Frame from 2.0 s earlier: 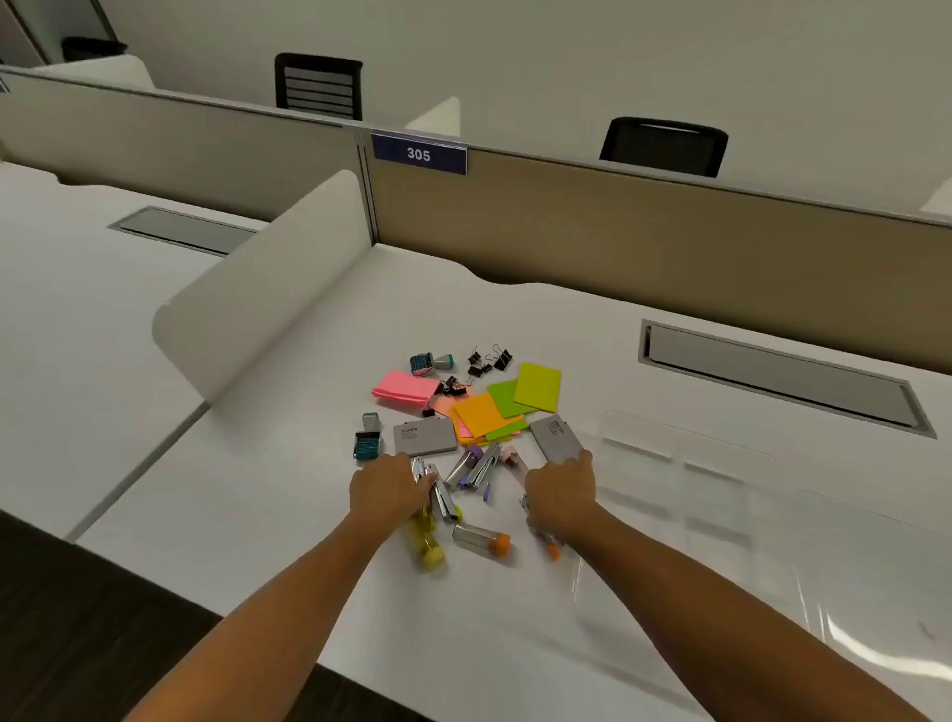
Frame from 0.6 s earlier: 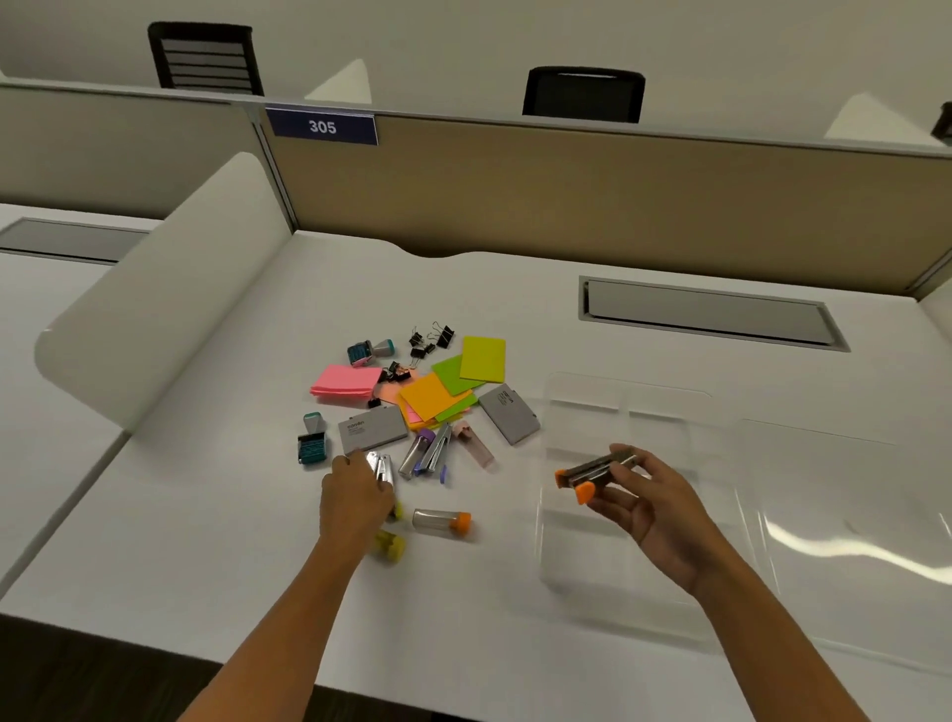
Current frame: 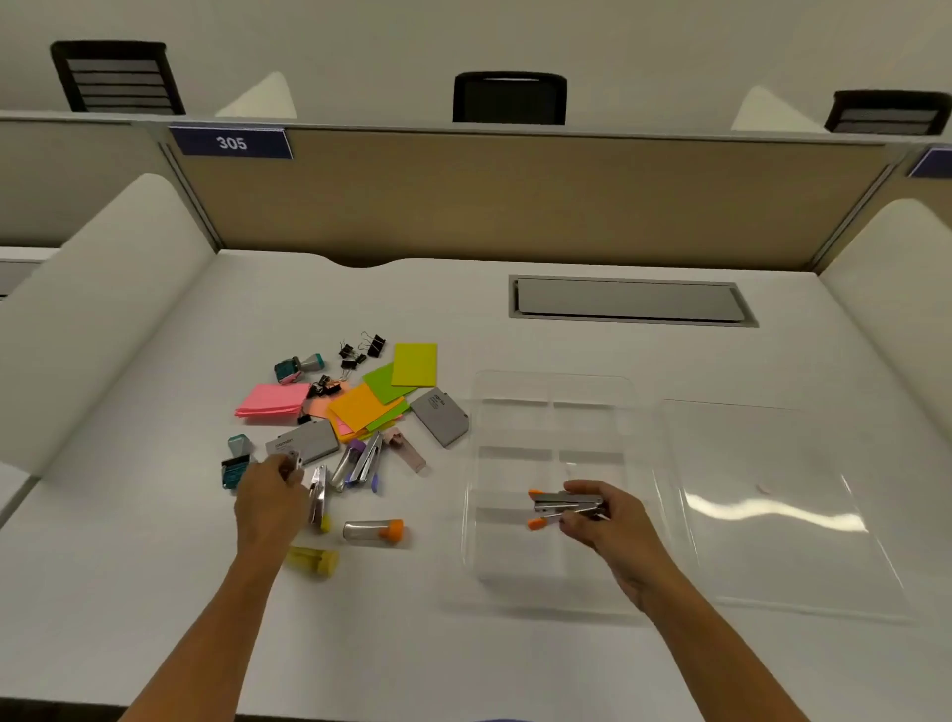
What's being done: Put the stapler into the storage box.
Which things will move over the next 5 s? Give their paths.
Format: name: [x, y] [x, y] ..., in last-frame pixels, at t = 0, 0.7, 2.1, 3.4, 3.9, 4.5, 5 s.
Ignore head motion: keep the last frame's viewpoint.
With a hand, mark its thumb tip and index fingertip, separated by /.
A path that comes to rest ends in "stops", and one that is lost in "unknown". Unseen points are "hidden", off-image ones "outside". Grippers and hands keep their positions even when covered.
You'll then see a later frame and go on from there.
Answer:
orange-tipped metal stapler: [565, 508] [506, 550] [505, 560] stops
yellow-tipped metal stapler: [292, 466] [404, 532] [533, 530] hidden [514, 525] stops
blue-tipped metal stapler: [366, 462] [366, 462] [366, 462] [366, 462] [366, 462] [368, 452] [360, 491]
left hand: [292, 475]/[296, 473] [402, 514]/[402, 493] [500, 555]/[468, 489] [387, 535]/[367, 498] [314, 519]/[290, 492] [323, 515]/[300, 479] [307, 519]/[295, 489]
right hand: [567, 528]/[564, 491] [515, 556]/[508, 526] [549, 527]/[542, 508] [445, 516]/[439, 493] [375, 511]/[367, 479] [376, 508]/[347, 469] [368, 504]/[357, 477]

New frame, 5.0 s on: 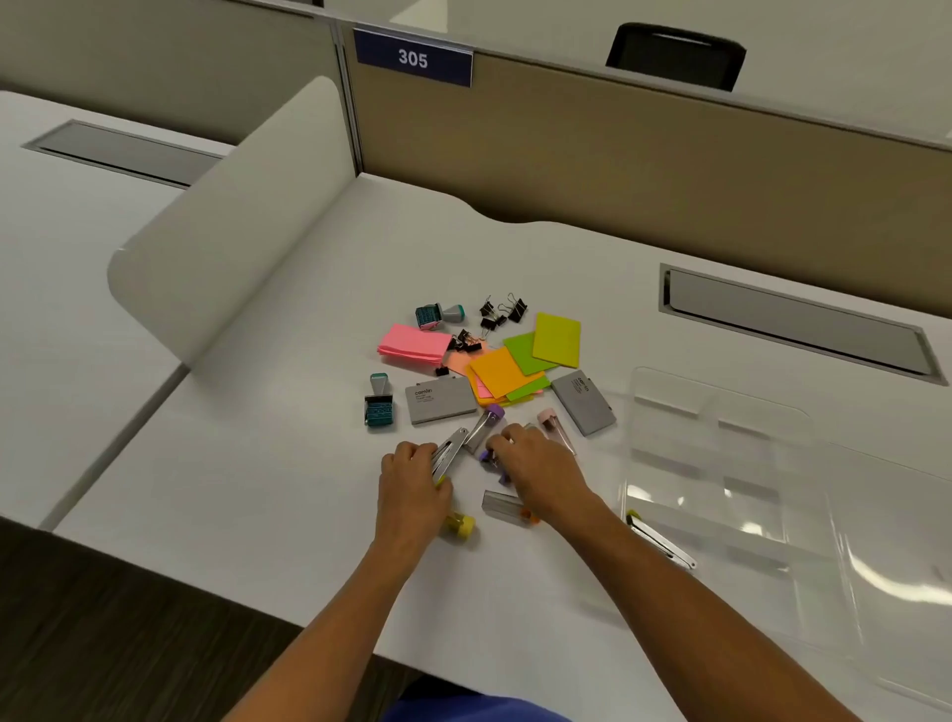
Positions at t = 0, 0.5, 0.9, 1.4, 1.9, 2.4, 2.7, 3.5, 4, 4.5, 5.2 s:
yellow-tipped metal stapler: [448, 454] [476, 458] [628, 486] [697, 567] [690, 573] [682, 570] stops
blue-tipped metal stapler: [494, 460] [551, 437] [711, 437] [793, 504] [762, 512] [720, 525] [680, 527] [661, 525] [661, 526] [654, 522] [653, 526]
left hand: [446, 477]/[435, 444] [483, 478]/[462, 444] [616, 509]/[603, 463] [690, 574]/[692, 538] [676, 580]/[682, 545] [655, 558]/[665, 536] [619, 563]/[627, 539] [555, 557]/[554, 511] [557, 560]/[554, 514] [553, 568]/[553, 529] [548, 572]/[546, 536]
right hand: [503, 477]/[495, 446] [542, 457]/[550, 418] [698, 448]/[712, 416] [787, 505]/[797, 480] [756, 512]/[765, 486] [699, 534]/[711, 500] [669, 536]/[680, 504] [661, 530]/[666, 505] [661, 531]/[671, 532] [670, 533]/[674, 526] [651, 533]/[659, 529]

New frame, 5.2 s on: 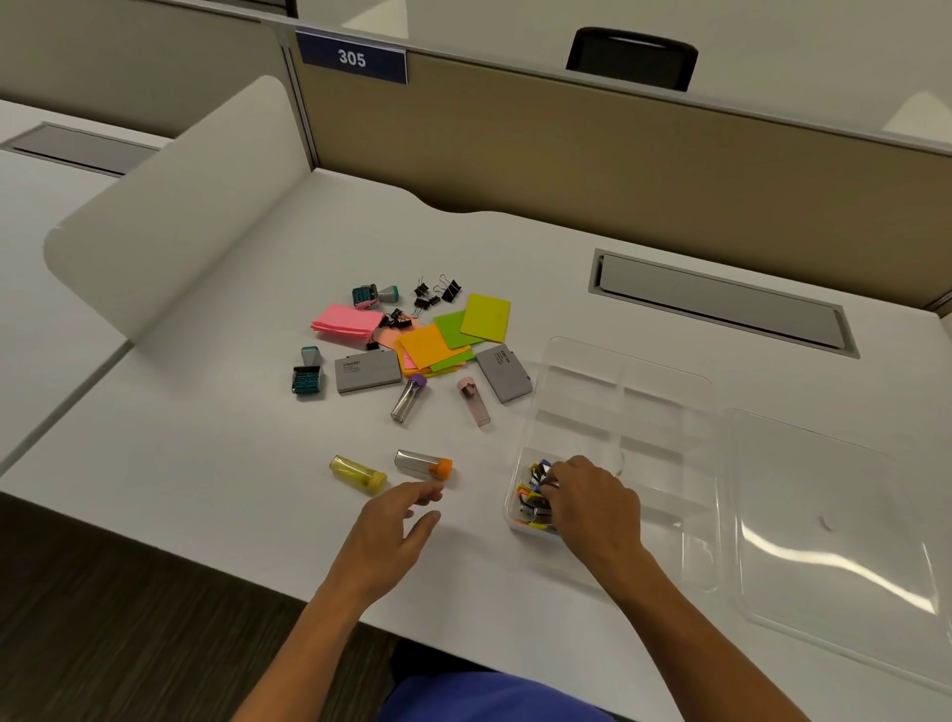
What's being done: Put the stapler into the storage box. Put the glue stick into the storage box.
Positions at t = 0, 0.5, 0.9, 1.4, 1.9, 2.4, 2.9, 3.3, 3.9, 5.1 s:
blue-tipped metal stapler: [543, 475] [555, 480] [566, 484] stops
yellow glue stick: [359, 475] [359, 475] [359, 475] [373, 487] [380, 491] [435, 468] [541, 456] [607, 483] [652, 545] [627, 549]
orange-capped glue stick: [424, 464] [424, 464] [424, 464] [407, 468] [419, 479] [492, 470] [637, 465] [700, 491] [726, 519] [637, 526]
left hand: [440, 514]/[443, 484] [405, 503]/[406, 473] [359, 501]/[372, 455] [381, 503]/[376, 474] [392, 505]/[379, 484] [454, 475]/[440, 454] [551, 463]/[548, 433] [603, 487]/[600, 461] [645, 542]/[644, 516] [558, 475]/[566, 462]
right hand: [542, 482]/[554, 481] [505, 450]/[504, 439] [413, 492]/[408, 438] [418, 507]/[402, 454] [433, 506]/[423, 470] [481, 467]/[487, 454] [613, 461]/[623, 447] [684, 476]/[683, 488] [702, 507]/[709, 515] [640, 532]/[634, 518]

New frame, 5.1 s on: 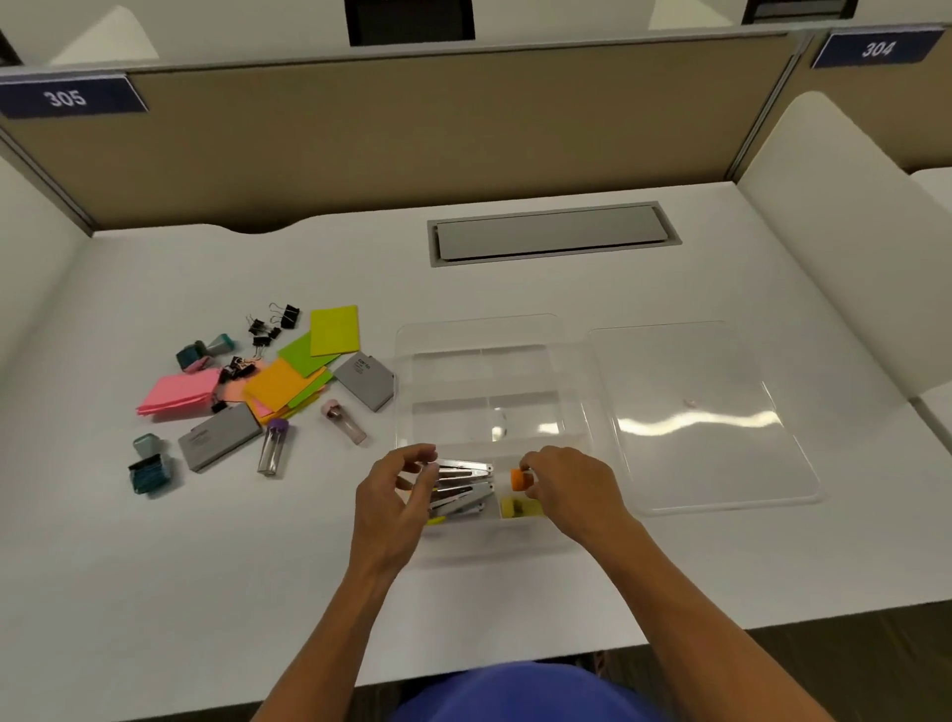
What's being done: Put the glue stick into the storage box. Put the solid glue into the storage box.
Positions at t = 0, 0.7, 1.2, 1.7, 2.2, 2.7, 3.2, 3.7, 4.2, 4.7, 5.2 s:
purple-capped glue stick: [272, 447] [272, 447] [272, 447] [272, 447] [287, 435] [286, 456] [283, 461] [366, 449] [486, 451] [524, 464] [532, 471]
pink-capped glue stick: [345, 421] [345, 421] [345, 421] [345, 421] [332, 421] [323, 457] [329, 459] [467, 437] [550, 443] [565, 432] [564, 435]
left hand: [429, 467]/[433, 451] [342, 485]/[344, 470] [316, 495]/[304, 470] [294, 485]/[259, 440] [300, 477]/[285, 436] [277, 485]/[284, 460] [296, 468]/[277, 435] [370, 440]/[346, 417] [489, 455]/[475, 432] [531, 464]/[518, 446] [513, 454]/[510, 435]
right hand: [531, 482]/[524, 471] [527, 464]/[511, 446] [416, 435]/[406, 419] [316, 445]/[315, 391] [317, 476]/[325, 433] [327, 487]/[321, 476] [333, 483]/[327, 476] [472, 459]/[473, 401] [564, 457]/[550, 425] [582, 447]/[571, 413] [579, 450]/[567, 418]

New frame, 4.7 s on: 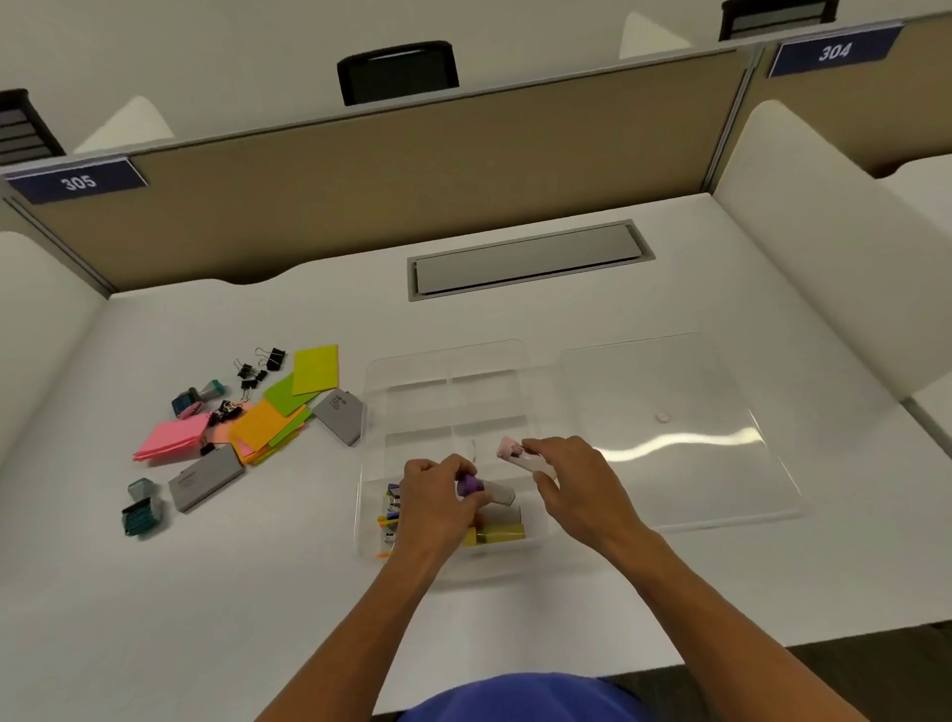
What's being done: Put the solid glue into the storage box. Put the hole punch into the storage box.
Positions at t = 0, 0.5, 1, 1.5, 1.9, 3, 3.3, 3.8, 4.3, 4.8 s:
pink-capped glue stick: [524, 456] [522, 459] [498, 477] stops
left hand: [492, 490]/[477, 472] [473, 480]/[470, 462] [437, 489]/[435, 469] [411, 508]/[405, 489] [402, 501]/[400, 487] [321, 509]/[323, 496] [275, 518]/[274, 506] [202, 523]/[193, 508] [173, 516]/[137, 495] [181, 501]/[160, 486]
right hand: [536, 470]/[525, 437] [533, 474]/[521, 442] [528, 490]/[505, 467] [517, 491]/[516, 485] [515, 489]/[521, 484] [441, 474]/[440, 457] [350, 477]/[350, 419] [258, 500]/[255, 449] [221, 492]/[217, 447] [197, 425]/[193, 393]

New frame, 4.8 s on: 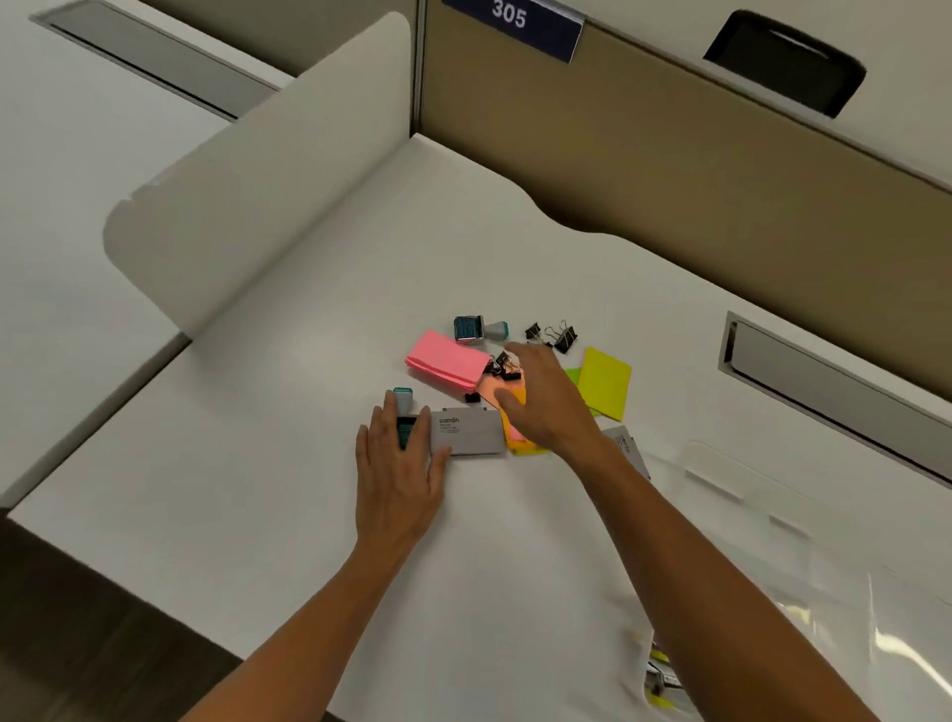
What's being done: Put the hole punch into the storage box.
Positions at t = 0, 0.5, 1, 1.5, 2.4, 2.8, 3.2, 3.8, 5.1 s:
teal and grey hole punch: [403, 418] [403, 418] [407, 418] [404, 422] [510, 495] [674, 548] [721, 579] [702, 575] [693, 594]
teal and grey hole punch: [479, 329] [479, 329] [487, 329] [545, 366] [756, 561] [820, 624] [839, 653] [852, 665] [717, 583]
left hand: [440, 449]/[419, 412] [416, 456]/[421, 415] [415, 449]/[416, 413] [414, 440]/[400, 402] [537, 515]/[491, 469] [685, 579]/[691, 529] [723, 601]/[744, 562] [690, 593]/[725, 561] [654, 592]/[674, 571]
right hand: [502, 388]/[508, 345] [486, 344]/[482, 307] [503, 335]/[503, 328] [549, 378]/[552, 354] [757, 579]/[761, 543] [821, 642]/[828, 603] [834, 667]/[852, 635] [847, 672]/[867, 646] [724, 599]/[712, 586]

